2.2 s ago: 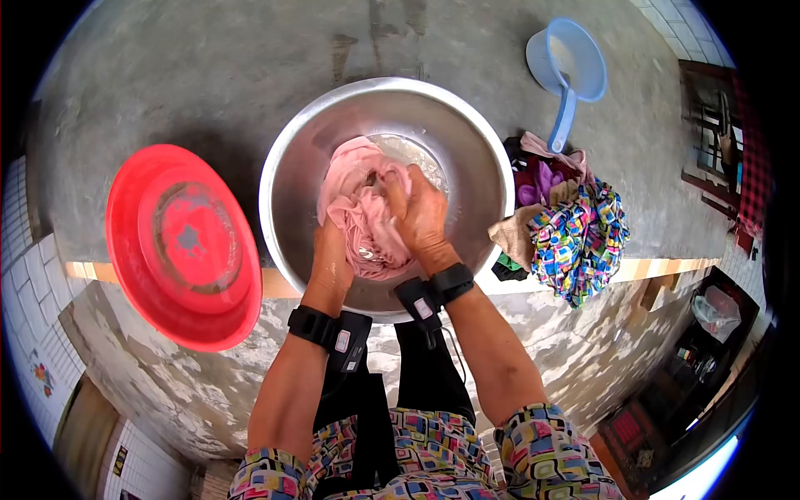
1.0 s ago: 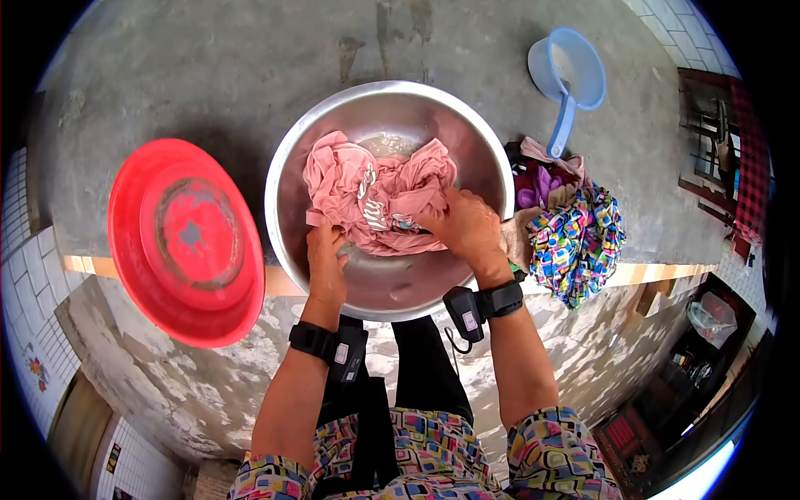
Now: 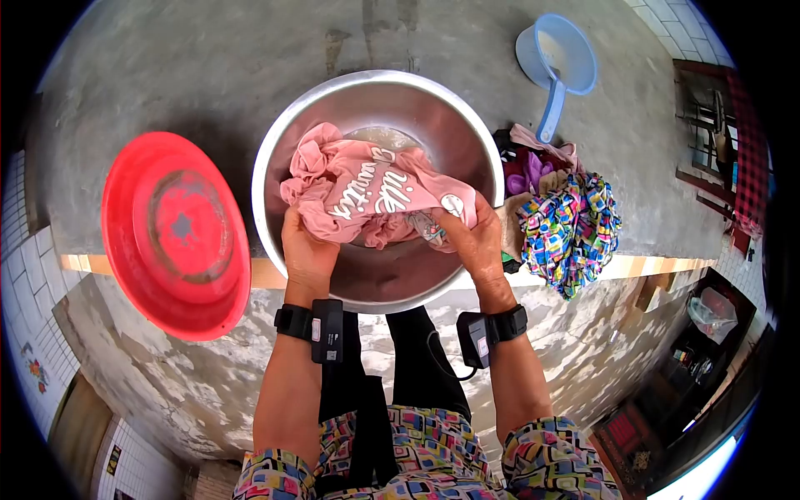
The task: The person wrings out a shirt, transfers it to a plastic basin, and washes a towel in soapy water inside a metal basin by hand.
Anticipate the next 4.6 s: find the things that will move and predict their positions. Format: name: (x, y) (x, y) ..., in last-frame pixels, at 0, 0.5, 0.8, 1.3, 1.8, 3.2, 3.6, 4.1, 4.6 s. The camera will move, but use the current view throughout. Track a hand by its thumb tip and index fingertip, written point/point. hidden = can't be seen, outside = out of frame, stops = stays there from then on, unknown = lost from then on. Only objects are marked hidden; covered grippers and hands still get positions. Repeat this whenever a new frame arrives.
pink printed shirt: (372, 192) (366, 184) (359, 188) (365, 221) (379, 242) (372, 226) (379, 223) (386, 233) (399, 250)
left hand: (301, 194)/(322, 176) (321, 196)/(337, 191) (319, 203)/(343, 206) (316, 227)/(342, 213) (341, 254)/(367, 241) (346, 256)/(369, 245) (367, 250)/(347, 198) (330, 257)/(351, 239) (380, 252)/(389, 225)
right hand: (430, 213)/(440, 195) (358, 223)/(358, 213) (364, 189)/(371, 169) (346, 292)/(341, 282) (436, 210)/(389, 195) (455, 169)/(399, 158) (380, 173)/(382, 170) (440, 198)/(422, 153) (400, 194)/(399, 174)

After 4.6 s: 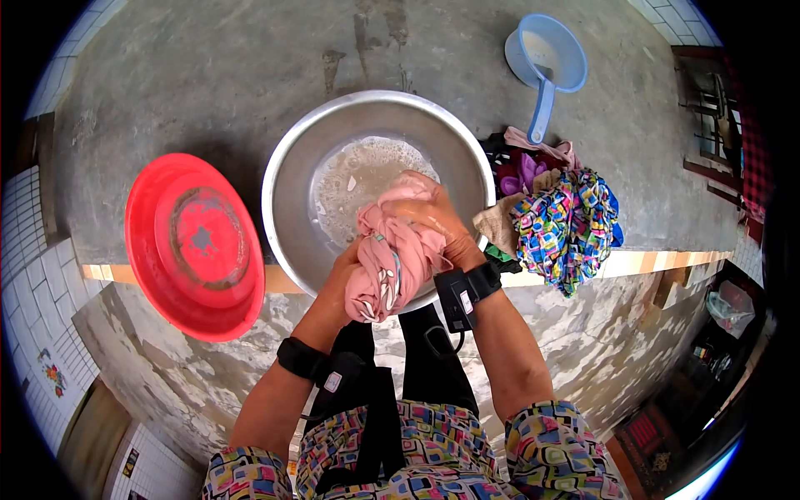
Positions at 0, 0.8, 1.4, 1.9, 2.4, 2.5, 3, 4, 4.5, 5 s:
pink printed shirt: (394, 252) (397, 246) (376, 228) (386, 235) (392, 223) (389, 225) (377, 226) (391, 265) (390, 266) (377, 265)
left hand: (377, 255)/(385, 230) (378, 258)/(380, 215) (342, 212)/(383, 212) (366, 216)/(343, 215) (397, 267)/(394, 268) (399, 271)/(392, 275) (345, 243)/(343, 227) (379, 271)/(360, 269) (411, 322)/(401, 325) (414, 326)/(403, 319)
right hand: (391, 202)/(391, 184) (378, 200)/(381, 193) (361, 223)/(378, 175) (424, 204)/(399, 191) (382, 226)/(370, 219) (381, 216)/(369, 215) (378, 198)/(379, 182) (395, 240)/(384, 229) (374, 286)/(362, 263) (344, 244)/(364, 251)

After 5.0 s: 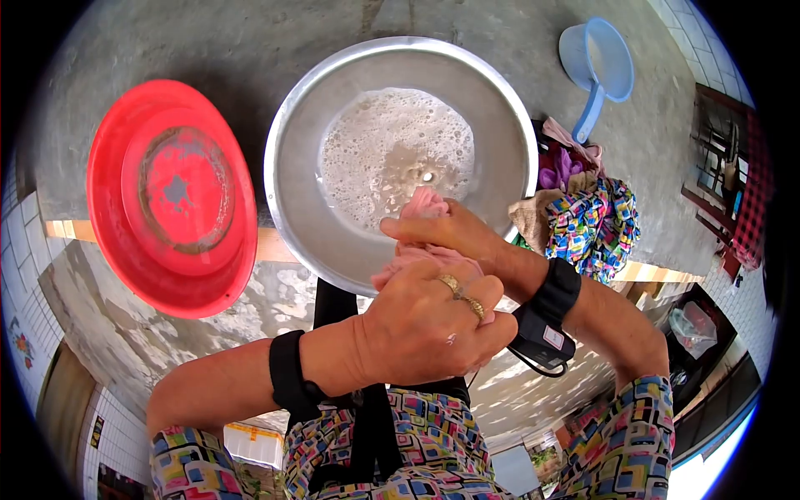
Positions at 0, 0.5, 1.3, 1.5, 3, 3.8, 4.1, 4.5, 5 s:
pink printed shirt: (428, 252) (423, 249) (233, 267) (167, 245) (181, 222) stops
beige towel: (532, 216) (532, 216) (532, 216) (532, 216) (532, 216) (592, 229) (574, 219) (594, 234) (596, 242)
multicolored patterned garment: (592, 229) (592, 229) (592, 229) (592, 229) (652, 291) (695, 320) (681, 317) (667, 317) (661, 305)
left hand: (476, 334)/(472, 329) (474, 327)/(464, 326) (116, 277)/(132, 274) (103, 285)/(117, 262) (554, 243)/(525, 215) (609, 263)/(608, 225) (587, 243)/(613, 219) (610, 259)/(623, 249) (620, 327)/(637, 276)
right hand: (388, 222)/(411, 232) (386, 212)/(399, 228) (340, 238)/(321, 202) (336, 271)/(323, 242) (663, 325)/(664, 281) (699, 351)/(701, 325) (687, 345)/(690, 325) (674, 345)/(676, 325) (669, 329)/(673, 305)

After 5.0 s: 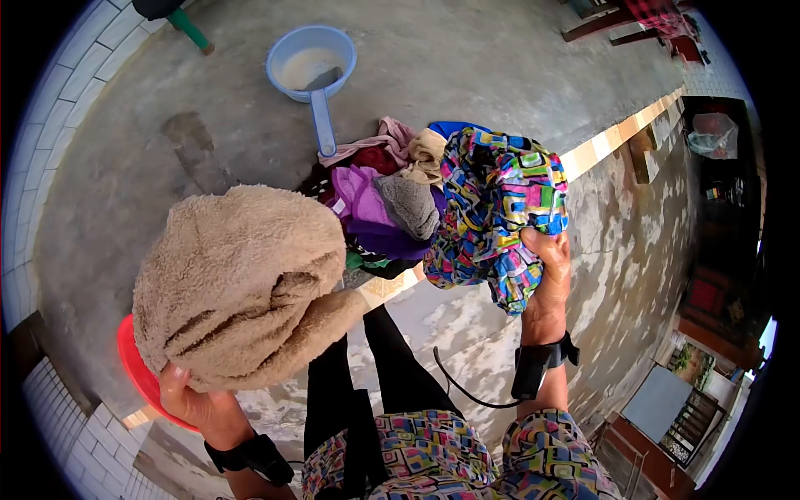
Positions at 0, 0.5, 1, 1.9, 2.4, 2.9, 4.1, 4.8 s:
multicolored patterned garment: (498, 212) (394, 202) stops
left hand: (203, 351)/(180, 327) (222, 313)/(220, 313) (215, 296)/(229, 293) (223, 303)/(239, 290) (211, 305)/(217, 296) (228, 300)/(241, 287) (208, 304)/(229, 295) (208, 301)/(224, 293)
right hand: (527, 230)/(522, 192) (401, 219)/(417, 174) (235, 290)/(242, 266) (223, 320)/(229, 308) (233, 308)/(238, 296) (225, 316)/(232, 296) (241, 257)/(246, 233) (246, 251)/(248, 238)

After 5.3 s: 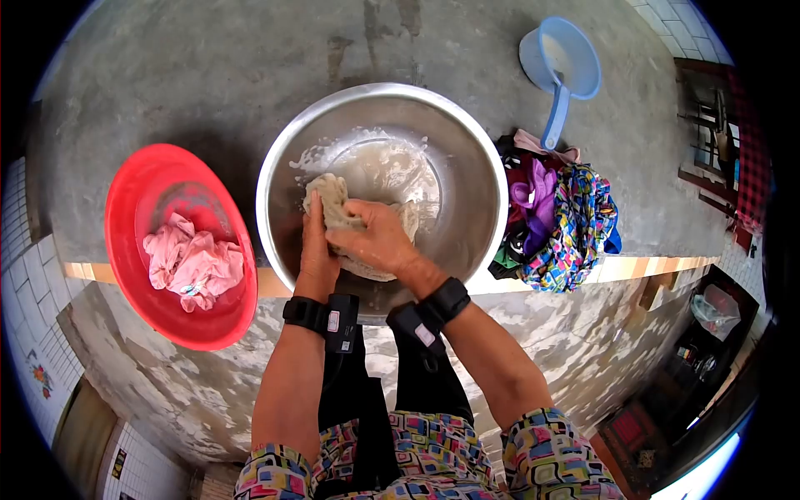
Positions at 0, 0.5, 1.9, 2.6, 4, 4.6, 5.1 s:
beige towel: (352, 222) (372, 201) (361, 216) (372, 225) (361, 221) (377, 199) (362, 218)
left hand: (315, 194)/(333, 185) (335, 206)/(316, 191) (340, 201)/(339, 185) (333, 208)/(338, 196) (328, 216)/(336, 215) (328, 203)/(322, 200) (351, 208)/(356, 202)
right hand: (329, 232)/(341, 210) (408, 177)/(424, 145) (369, 187)/(390, 184) (323, 245)/(341, 238) (363, 209)/(378, 196) (416, 169)/(431, 159) (355, 203)/(372, 194)

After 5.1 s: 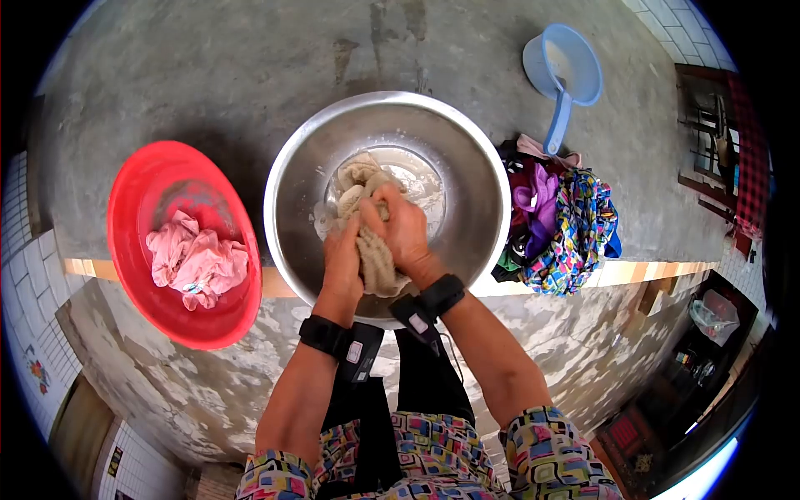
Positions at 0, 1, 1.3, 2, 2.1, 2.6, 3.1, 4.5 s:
beige towel: (368, 219) (381, 204) (372, 198) (373, 205) (363, 207) (371, 209) (375, 204) (371, 201)
left hand: (357, 209)/(361, 203) (341, 214)/(342, 205) (345, 202)/(337, 203) (323, 218)/(329, 216) (324, 214)/(336, 213) (346, 209)/(348, 202) (346, 208)/(358, 205) (347, 210)/(345, 205)
right hand: (362, 204)/(378, 196) (424, 184)/(440, 187) (384, 198)/(403, 177) (406, 178)/(426, 163) (367, 195)/(384, 175) (395, 185)/(405, 169) (363, 219)/(370, 200) (362, 195)/(384, 180)

